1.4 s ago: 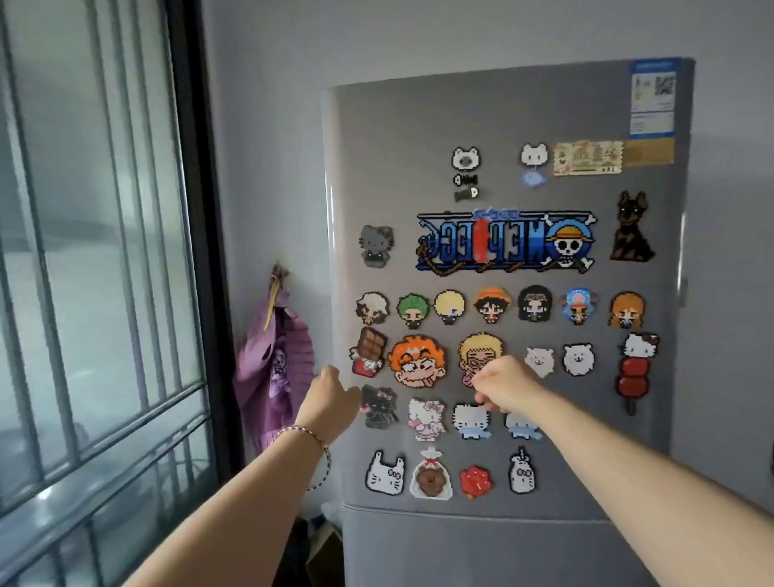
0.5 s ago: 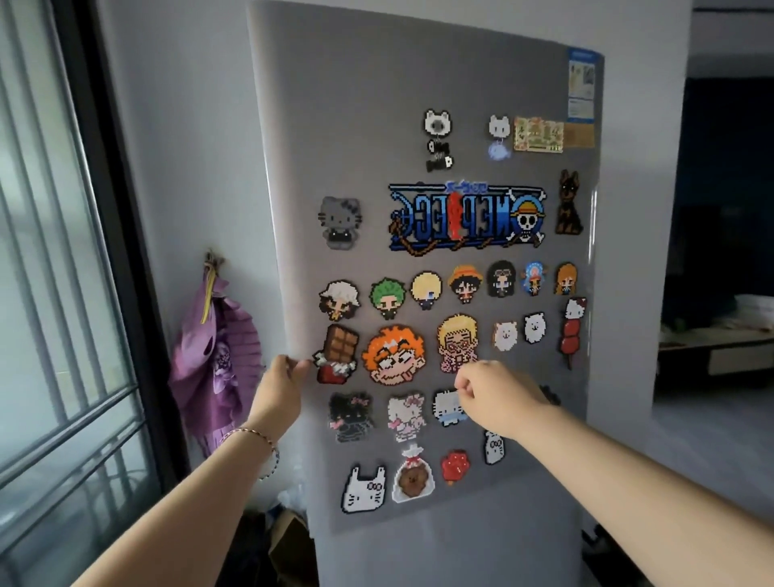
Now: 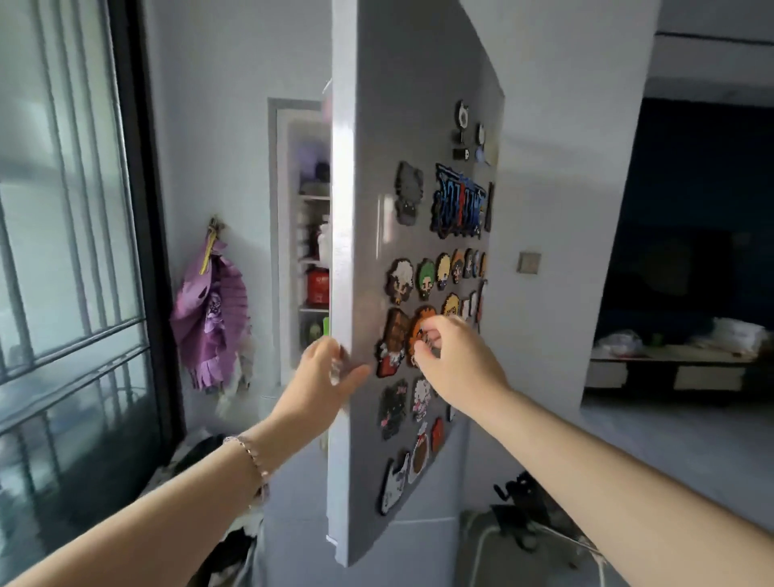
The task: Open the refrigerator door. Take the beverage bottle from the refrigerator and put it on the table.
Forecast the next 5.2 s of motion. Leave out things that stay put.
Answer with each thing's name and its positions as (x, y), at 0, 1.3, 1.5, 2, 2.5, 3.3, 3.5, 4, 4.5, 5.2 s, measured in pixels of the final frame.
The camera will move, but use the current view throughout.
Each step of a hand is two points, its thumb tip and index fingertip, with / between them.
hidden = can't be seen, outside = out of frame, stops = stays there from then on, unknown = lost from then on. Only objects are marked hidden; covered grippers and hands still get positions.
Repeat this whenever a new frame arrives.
gray refrigerator door with magnets: (417, 266) (594, 280) (594, 280) (594, 280) (594, 280) (594, 280) (594, 280) (594, 280) hidden hidden
red juice bottle with white cap: hidden (371, 240) (371, 240) (371, 240) (372, 245) (370, 245) (369, 246) (364, 238) (286, 350) hidden
red juice bottle with white cap: hidden (392, 242) (392, 242) (392, 242) (392, 242) (392, 241) (392, 240) (387, 239) (327, 331) hidden
red juice bottle with white cap: hidden (414, 242) (414, 242) (414, 242) (413, 244) (415, 247) (420, 247) (411, 263) (368, 342) hidden
left hand: (365, 364)/(345, 373) (499, 350)/(497, 354) (432, 322)/(431, 326) (362, 246)/(365, 241) (378, 223)/(377, 213) (375, 221)/(371, 217) (376, 222)/(370, 220) (373, 223)/(365, 220) (304, 318)/(290, 316) unknown
right hand: (415, 336)/(416, 321) (602, 306)/(584, 305) (484, 308)/(480, 319) (391, 259)/(391, 261) (380, 230)/(402, 228) (389, 223)/(401, 226) (389, 227)/(400, 228) (382, 227)/(396, 223) (323, 309)/(336, 307) unknown

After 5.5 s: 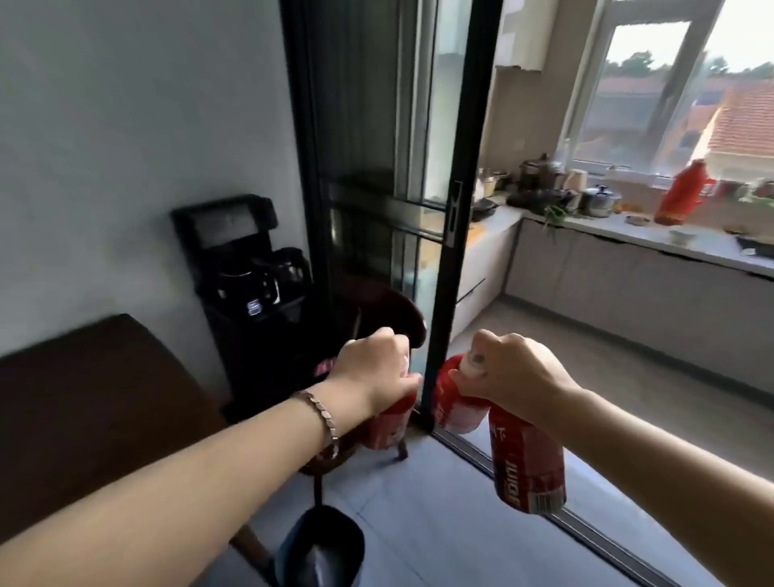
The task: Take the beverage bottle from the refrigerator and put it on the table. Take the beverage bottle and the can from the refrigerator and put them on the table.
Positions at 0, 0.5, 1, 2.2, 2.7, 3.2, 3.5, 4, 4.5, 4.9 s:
red juice bottle with white cap: (387, 414) (160, 405) (31, 419) (54, 360) (55, 363) (55, 362) (55, 362) (55, 362) hidden hidden
red juice bottle with white cap: (461, 395) (221, 362) (100, 396) (89, 347) (89, 347) (89, 347) (89, 347) (89, 347) hidden hidden
red juice bottle with white cap: (526, 451) (267, 370) (129, 396) (109, 328) (114, 332) (123, 334) (123, 334) (123, 334) hidden hidden
left hand: (424, 366)/(404, 359) (173, 360)/(151, 369) (47, 386)/(22, 390) (67, 351)/(34, 340) (67, 355)/(46, 343) (63, 357)/(32, 370) (42, 343)/(36, 348) (170, 328)/(174, 330) (698, 575)/(685, 563) unknown
right hand: (449, 364)/(475, 348) (196, 345)/(220, 332) (70, 383)/(87, 371) (81, 302)/(99, 295) (105, 349)/(118, 321) (119, 353)/(132, 346) (105, 345)/(118, 345) (200, 349)/(222, 352) outside unknown

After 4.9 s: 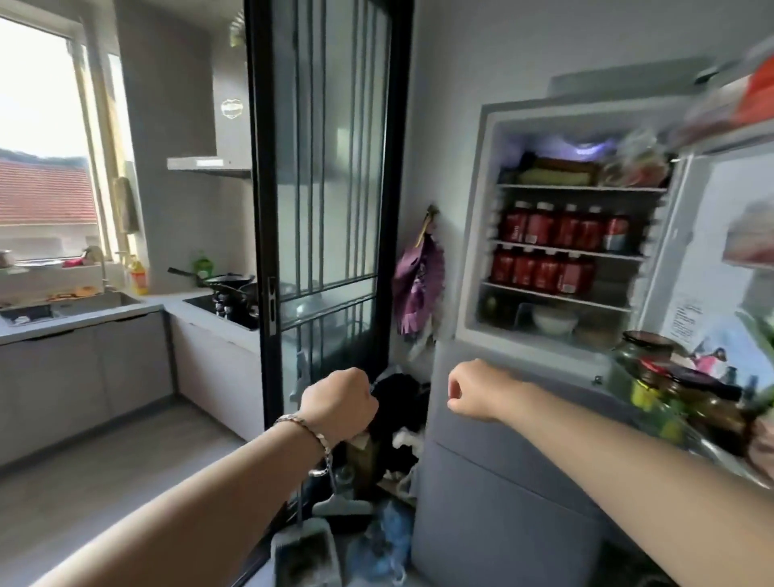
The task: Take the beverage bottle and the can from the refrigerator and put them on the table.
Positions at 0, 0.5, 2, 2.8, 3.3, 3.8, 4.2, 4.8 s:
red juice bottle with white cap: (515, 225) (515, 225) (518, 228) (528, 230) (516, 226) (480, 260) (442, 296) (175, 551)
red juice bottle with white cap: (539, 226) (539, 226) (560, 222) (556, 224) (558, 224) (538, 220) (471, 272) (212, 461)
red and blue cola can: (617, 234) (617, 234) (617, 234) (612, 234) (605, 232) (576, 225) (499, 277) (259, 421)
left hand: (363, 394)/(362, 405) (496, 256)/(494, 261) (544, 238)/(548, 212) (570, 218)/(559, 211) (562, 232)/(552, 222) (551, 219)/(538, 212) (478, 258)/(464, 257) (194, 442)/(176, 487)
right hand: (453, 398)/(453, 402) (548, 279)/(550, 285) (548, 236)/(566, 211) (600, 225)/(611, 210) (592, 240)/(609, 218) (564, 234)/(572, 208) (491, 277)/(490, 260) (249, 435)/(234, 404)

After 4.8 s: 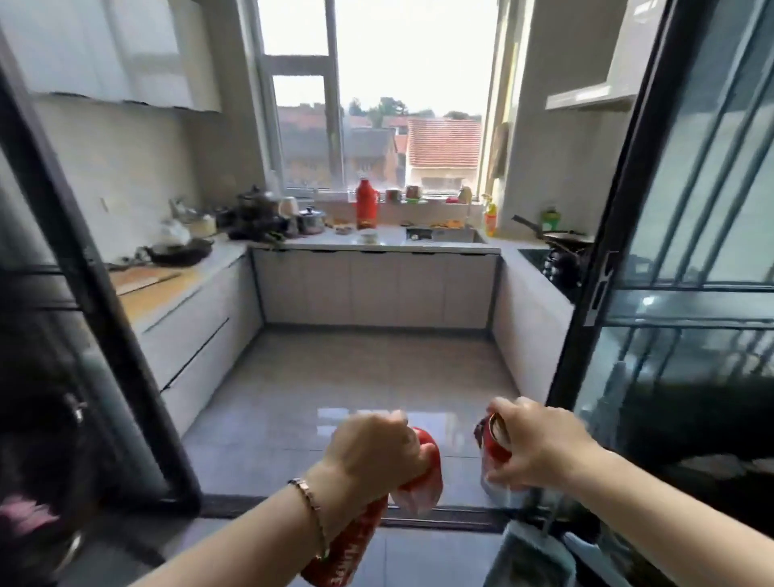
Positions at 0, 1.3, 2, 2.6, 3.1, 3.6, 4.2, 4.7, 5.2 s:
red and blue cola can: (501, 454) outside hidden hidden outside stops

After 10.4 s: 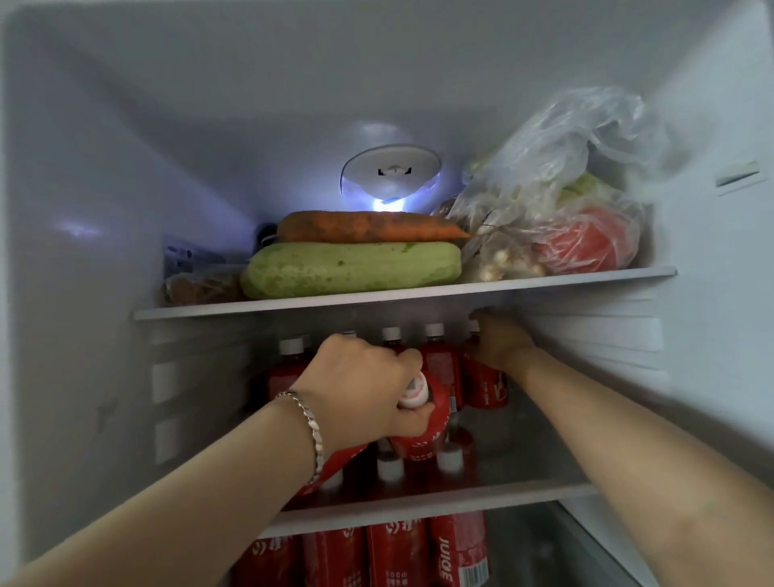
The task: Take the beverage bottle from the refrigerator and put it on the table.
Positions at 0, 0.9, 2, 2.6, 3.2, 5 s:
red juice bottle with white cap: (420, 414) (434, 427) hidden hidden hidden hidden
red juice bottle with white cap: (485, 368) (496, 389) hidden hidden hidden hidden
left hand: (441, 402)/(410, 367) (454, 428)/(424, 388) unknown
right hand: (460, 342)/(470, 315) (468, 383)/(483, 354) unknown

